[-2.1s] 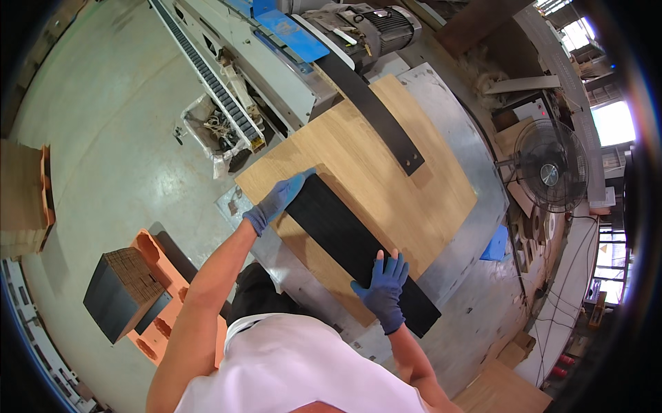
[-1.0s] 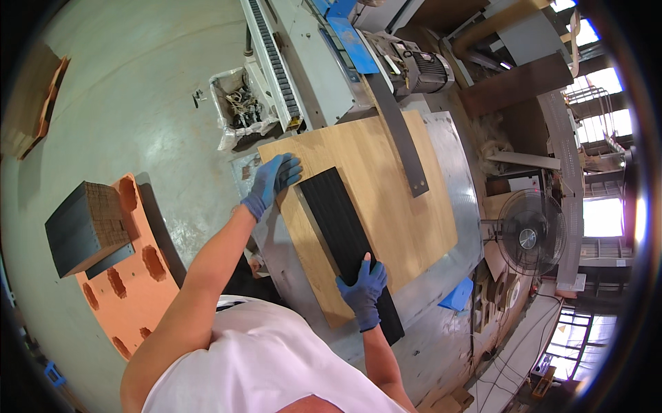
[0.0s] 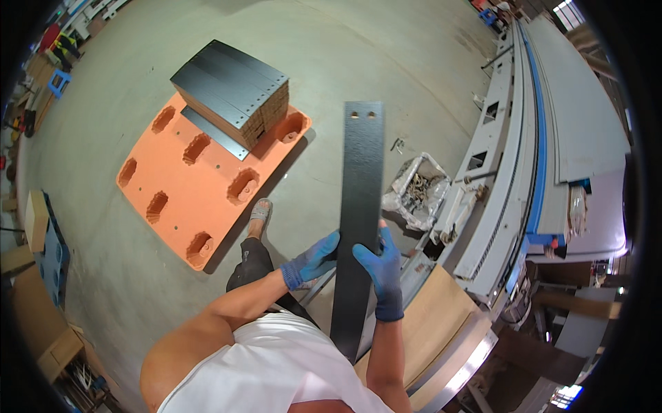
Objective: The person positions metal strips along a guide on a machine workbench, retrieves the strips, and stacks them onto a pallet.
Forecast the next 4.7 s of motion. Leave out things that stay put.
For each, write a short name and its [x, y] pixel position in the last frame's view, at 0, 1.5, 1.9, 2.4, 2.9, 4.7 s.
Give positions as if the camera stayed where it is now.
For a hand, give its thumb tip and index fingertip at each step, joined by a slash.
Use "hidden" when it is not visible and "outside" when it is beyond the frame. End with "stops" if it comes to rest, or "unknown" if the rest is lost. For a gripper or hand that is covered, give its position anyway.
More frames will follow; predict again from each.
stack of black strips: [358, 227] [209, 156] [217, 154] [224, 152] [233, 151] [203, 130]
left hand: [338, 235]/[361, 228] [189, 131]/[195, 131] [194, 131]/[198, 132] [199, 131]/[203, 131] [205, 129]/[210, 136] [193, 176]/[196, 183]
right hand: [360, 247]/[379, 223] [224, 158]/[231, 156] [230, 158]/[234, 153] [240, 162]/[243, 157] [255, 183]/[258, 180] unknown

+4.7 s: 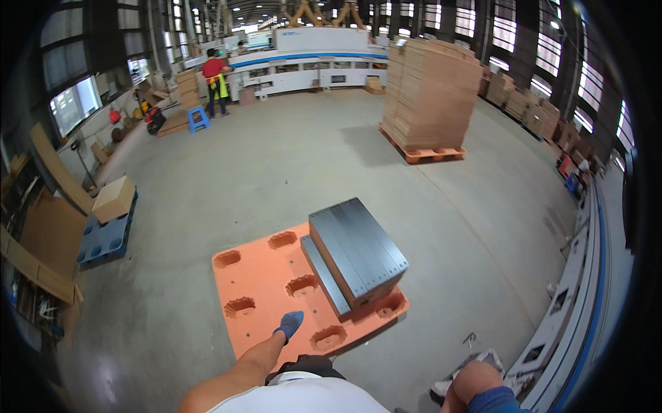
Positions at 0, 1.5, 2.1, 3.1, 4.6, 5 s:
left hand: [300, 314]/[298, 320] [282, 363]/[278, 366] [295, 357]/[292, 362] [306, 362]/[302, 364] [335, 377]/[330, 380] [354, 385]/[348, 386]

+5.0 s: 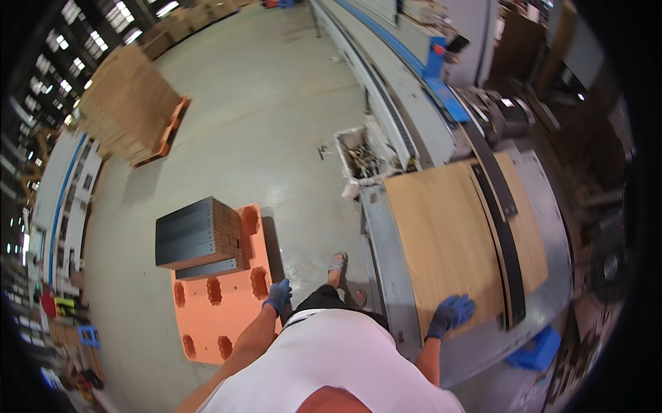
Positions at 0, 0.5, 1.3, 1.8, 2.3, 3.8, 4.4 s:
left hand: [287, 279]/[290, 284] [305, 271]/[306, 278] [299, 266]/[301, 276] [301, 245]/[301, 254] [306, 239]/[306, 248] [299, 266]/[300, 270] [297, 267]/[298, 270]
right hand: [460, 297]/[466, 296] [462, 295]/[467, 295] [464, 295]/[469, 295] [457, 282]/[461, 281] [455, 275]/[460, 273] [449, 302]/[460, 298] [451, 302]/[461, 298]

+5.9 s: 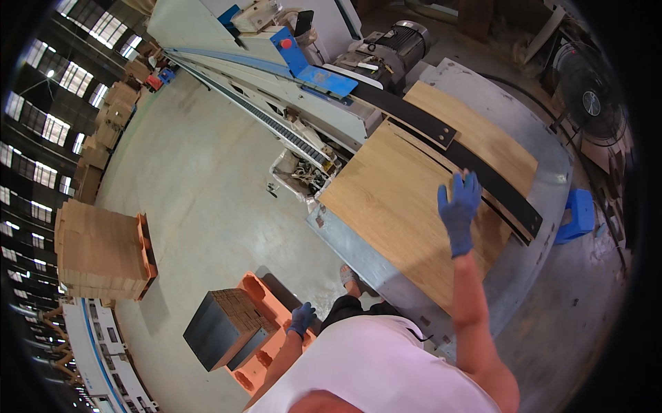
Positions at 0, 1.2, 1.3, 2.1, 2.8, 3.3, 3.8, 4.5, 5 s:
black strip with holes: [403, 112] [473, 164] [473, 164] [470, 158] [467, 157] [470, 160] [470, 160] hidden hidden
black strip with holes: hidden hidden hidden hidden hidden [371, 109] [371, 109] [403, 129] [459, 158]
left hand: [311, 303]/[313, 304] [321, 292]/[321, 295] [321, 291]/[321, 294] [317, 299]/[318, 301] [329, 288]/[330, 292] [327, 289]/[330, 295] [324, 287]/[327, 291] [326, 292]/[327, 297] [329, 283]/[330, 286]
right hand: [446, 178]/[457, 163] [521, 225]/[530, 199] [518, 221]/[528, 196] [487, 190]/[498, 165] [490, 190]/[500, 166] [490, 191]/[501, 167] [471, 168]/[483, 146] [489, 181]/[493, 158] [529, 224]/[537, 196]

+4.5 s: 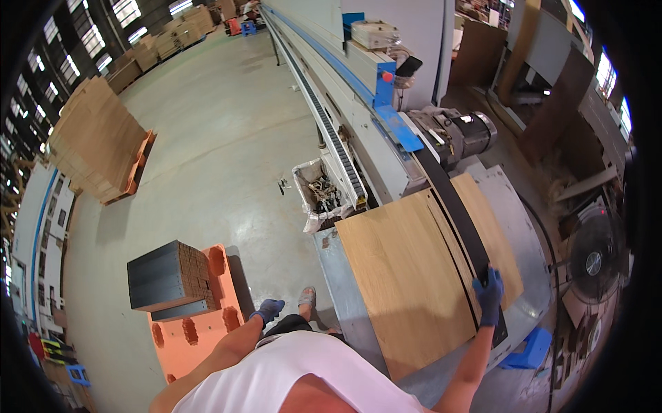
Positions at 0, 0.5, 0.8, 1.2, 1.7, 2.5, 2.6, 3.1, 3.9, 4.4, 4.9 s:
stack of black strips: [465, 263] [465, 263] [465, 263] [465, 263] [473, 256] [428, 279] [411, 290] [375, 319] [375, 316] [398, 300] [401, 302]
black strip with holes: [455, 209] [476, 252] [479, 256] [473, 257] hidden hidden hidden hidden hidden hidden hidden
left hand: [285, 301]/[282, 305] [292, 294]/[290, 298] [288, 301]/[287, 307] [287, 299]/[287, 305] [286, 297]/[285, 302] [290, 296]/[290, 300] [295, 282]/[299, 286] [312, 257]/[318, 263] [317, 253]/[322, 256] [360, 221]/[368, 230] [365, 226]/[375, 233]
right hand: [477, 281]/[491, 264] [490, 331]/[508, 312] [490, 337]/[510, 317] [492, 340]/[510, 319] [493, 274]/[502, 266] [434, 295]/[438, 284] [418, 308]/[426, 293] [388, 335]/[394, 314] [396, 334]/[390, 308] [392, 328]/[416, 304] [392, 335]/[419, 310]

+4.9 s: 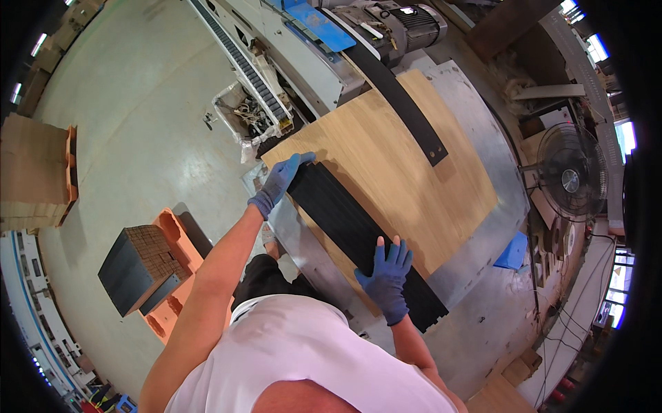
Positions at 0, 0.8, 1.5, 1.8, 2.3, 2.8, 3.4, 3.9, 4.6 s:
stack of black strips: [362, 240] [365, 239] [365, 237] [365, 237] [370, 232] [329, 228] [216, 274] [183, 309] [180, 302]
left hand: [298, 154]/[314, 157] [307, 167]/[316, 164] [281, 151]/[309, 154] [291, 156]/[315, 159] [275, 167]/[292, 162] [274, 236]/[295, 232] [190, 301]/[194, 279] [174, 319]/[174, 311] [162, 312]/[162, 306]
right hand: [362, 270]/[385, 239] [373, 285]/[400, 253] [377, 281]/[400, 252] [378, 282]/[401, 251] [380, 279]/[399, 250] [345, 276]/[355, 239] [215, 290]/[207, 262] [172, 315]/[171, 302] [163, 307]/[167, 296]

